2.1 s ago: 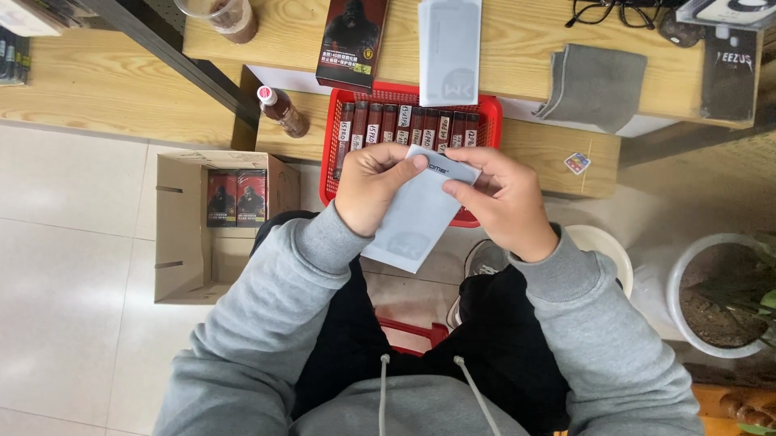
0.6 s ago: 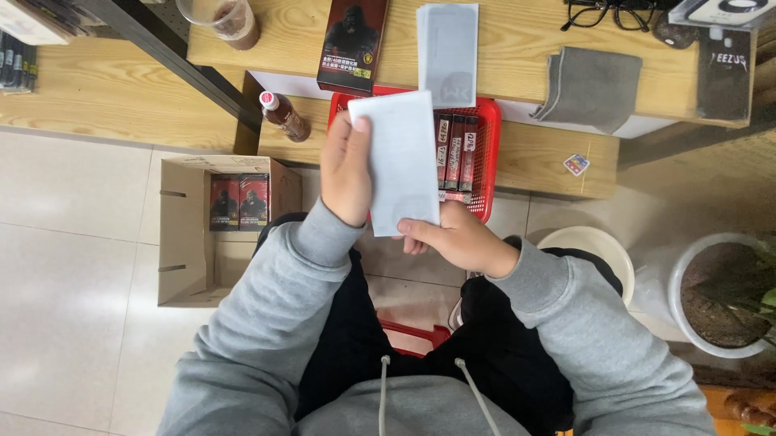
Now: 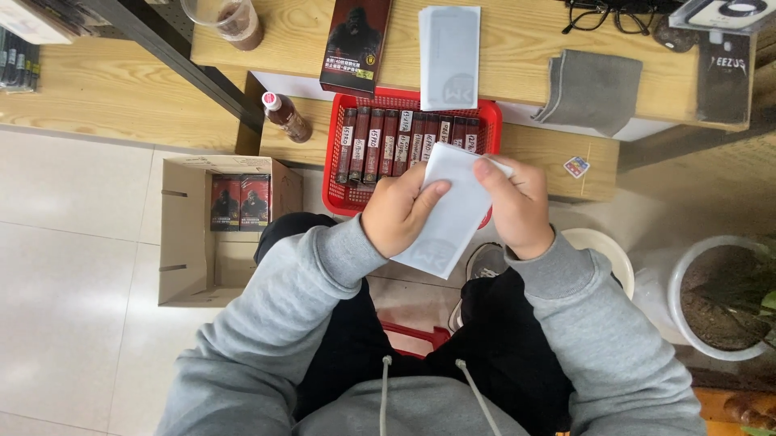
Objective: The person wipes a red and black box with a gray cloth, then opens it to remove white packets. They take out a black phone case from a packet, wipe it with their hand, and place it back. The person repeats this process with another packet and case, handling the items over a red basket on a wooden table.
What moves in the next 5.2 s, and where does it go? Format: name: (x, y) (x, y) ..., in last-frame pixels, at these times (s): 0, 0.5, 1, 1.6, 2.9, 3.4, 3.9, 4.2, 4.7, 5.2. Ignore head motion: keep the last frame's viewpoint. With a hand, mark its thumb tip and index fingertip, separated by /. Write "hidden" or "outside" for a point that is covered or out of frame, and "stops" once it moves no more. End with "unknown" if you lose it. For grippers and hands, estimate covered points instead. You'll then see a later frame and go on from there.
white translucent packet: (449, 211) (438, 197) (399, 172) (473, 168) (361, 24) (356, 25) (356, 22) (354, 32) stops
white translucent packet: (452, 57) (452, 57) (452, 57) (452, 57) (455, 57) (468, 70) (459, 82) (418, 114) (442, 164) (443, 150)
left hand: (446, 179)/(434, 191) (428, 160)/(424, 178) (337, 108)/(352, 120) (452, 182)/(440, 180) (388, 74)/(344, 47) (383, 60)/(332, 52) (390, 51)/(337, 29) (366, 62)/(458, 65) (418, 137)/(459, 141) (411, 126)/(482, 141)
right hand: (481, 161)/(478, 197) (435, 178)/(437, 203) (403, 223)/(410, 248) (499, 124)/(483, 140) (467, 88)/(481, 106) (483, 104)/(488, 124) (482, 135)/(492, 154) (447, 174)/(445, 176) (415, 212)/(426, 235) (428, 196)/(423, 189)

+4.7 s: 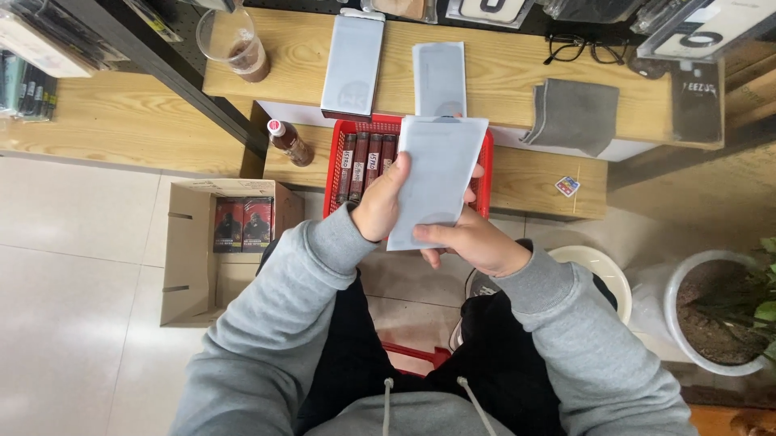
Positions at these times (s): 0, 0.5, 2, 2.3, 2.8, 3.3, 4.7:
white translucent packet: (434, 182) (434, 168) (444, 222) (455, 240) (459, 255) (461, 262) (426, 295)
black screen protector with eagle print: hidden (441, 95) (479, 160) (495, 173) (506, 169) (535, 166) (452, 225)
left hand: (411, 158)/(450, 161) (405, 147)/(470, 160) (455, 205)/(467, 185) (467, 218)/(488, 210) (463, 224)/(494, 222) (458, 225)/(506, 238) (425, 191)/(483, 213)
right hand: (411, 227)/(421, 248) (422, 211)/(418, 204) (501, 151)/(488, 144) (506, 149)/(504, 158) (544, 150)/(498, 119) (599, 127)/(539, 103) (518, 153)/(467, 135)

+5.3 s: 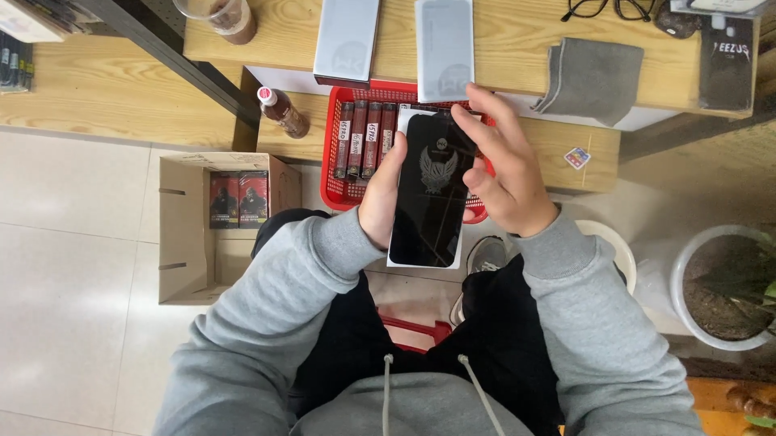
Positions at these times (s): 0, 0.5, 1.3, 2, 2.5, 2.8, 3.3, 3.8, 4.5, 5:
white translucent packet: (406, 242) (383, 232) (399, 118) (398, 114) (397, 111) (408, 118) (384, 245) (426, 135) (399, 129) (387, 236)
black screen protector with eagle print: (432, 190) (403, 164) (422, 186) (388, 152) (416, 183) (421, 190) (406, 164) (424, 199) (427, 184) (424, 175)
left hand: (398, 134)/(467, 144) (364, 107)/(437, 118) (397, 128)/(437, 121) (343, 95)/(416, 97) (392, 121)/(442, 119) (405, 132)/(461, 144) (368, 109)/(441, 129) (412, 139)/(444, 126) (406, 145)/(448, 134) (387, 126)/(451, 129)
right hand: (462, 177)/(452, 110) (418, 230)/(393, 171) (452, 178)/(452, 110) (385, 297)/(350, 240) (440, 212)/(410, 147) (468, 183)/(455, 111) (389, 265)/(358, 212) (444, 210)/(421, 141) (466, 175)/(462, 106) (472, 165)/(468, 99)

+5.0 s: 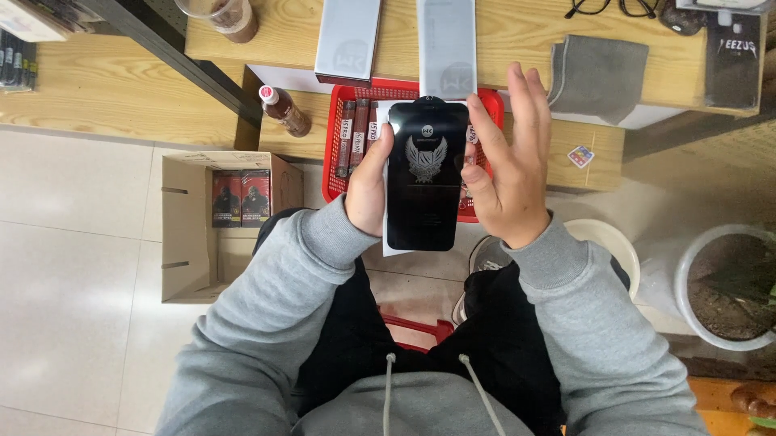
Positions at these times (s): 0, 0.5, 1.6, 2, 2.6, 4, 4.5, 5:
white translucent packet: (388, 236) (393, 238) (385, 200) (389, 230) (397, 223) (418, 207) (438, 164) (426, 179)
black screen protector with eagle print: (426, 174) (407, 156) (393, 142) (394, 152) (388, 148) (446, 169) (455, 178) (493, 179)
left hand: (388, 125)/(452, 128) (362, 106)/(438, 101) (338, 103)/(359, 65) (333, 102)/(383, 75) (328, 99)/(380, 84) (449, 172)/(464, 112) (476, 204)/(454, 111) (428, 155)/(448, 106)
right hand: (473, 165)/(470, 98) (459, 192)/(441, 125) (438, 278)/(409, 215) (449, 279)/(416, 221) (466, 271)/(441, 206) (467, 226)/(444, 172) (459, 186)/(487, 116) (531, 141)/(471, 122)

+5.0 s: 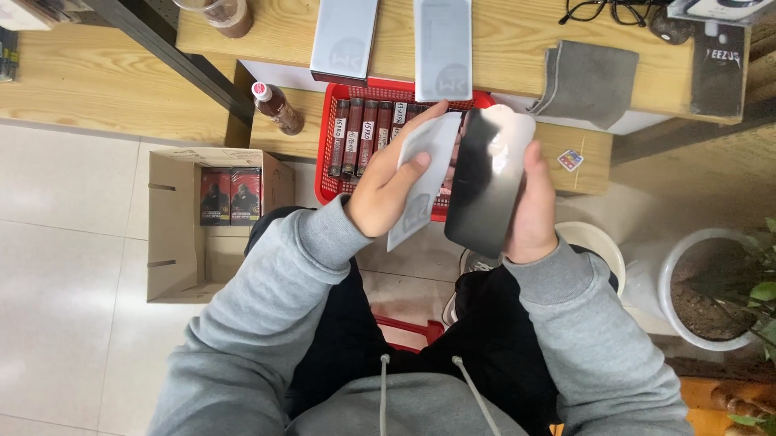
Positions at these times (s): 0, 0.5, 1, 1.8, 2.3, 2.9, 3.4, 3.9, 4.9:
white translucent packet: (423, 179) (422, 166) (426, 170) (428, 174) (428, 175) (426, 174) (425, 175) (443, 170) (429, 192)
black screen protector with eagle print: (489, 180) (518, 181) (513, 180) (509, 180) (506, 182) (507, 187) (507, 190) (515, 181) (552, 160)
left hand: (426, 155)/(447, 107) (417, 125)/(427, 148) (431, 131)/(427, 147) (443, 138)/(440, 147) (442, 142)/(440, 148) (437, 144)/(433, 149) (438, 146)/(435, 149) (441, 164)/(439, 167) (444, 166)/(441, 170)
right hand: (527, 143)/(467, 123) (590, 160)/(487, 143) (585, 164)/(487, 147) (581, 149)/(478, 140) (574, 145)/(481, 134) (583, 160)/(478, 149) (580, 164)/(477, 151) (564, 183)/(503, 139) (633, 142)/(546, 117)

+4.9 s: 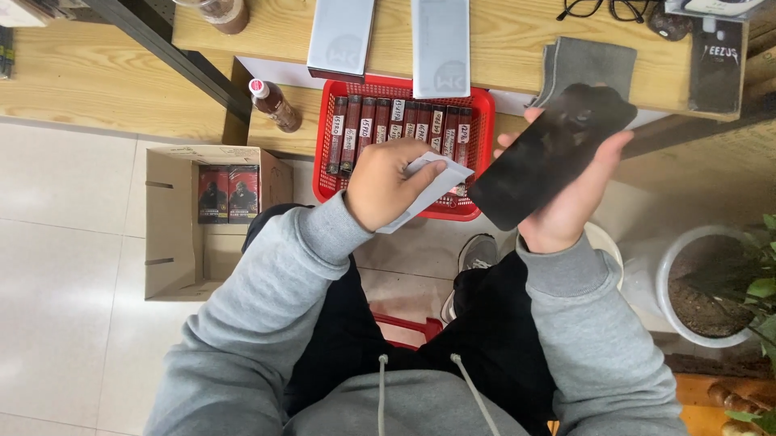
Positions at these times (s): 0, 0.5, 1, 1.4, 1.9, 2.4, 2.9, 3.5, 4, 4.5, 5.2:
white translucent packet: (427, 189) (426, 191) (434, 179) (434, 181) (435, 180) (435, 180) (443, 181) (445, 179) (422, 188) (416, 205) (416, 199)
black screen protector with eagle print: (549, 156) (538, 149) (536, 146) (535, 145) (509, 150) (513, 149) (508, 152) (490, 157) (473, 139) (471, 139) hidden
left hand: (442, 162)/(439, 166) (441, 165)/(442, 166) (442, 165)/(443, 164) (446, 169)/(446, 166) (457, 188)/(458, 161) (448, 178)/(464, 159) (452, 182)/(466, 159) (456, 178)/(469, 154) (437, 151)/(440, 147) (433, 145)/(434, 142) (429, 139)/(428, 136)
right hand: (630, 138)/(543, 113) (613, 136)/(611, 94) (614, 133)/(609, 95) (606, 132)/(602, 99) (563, 129)/(587, 107) (568, 127)/(587, 105) (567, 125)/(585, 106) (502, 145)/(547, 113) (453, 169)/(506, 107) (450, 179)/(504, 101) (444, 178)/(442, 141)

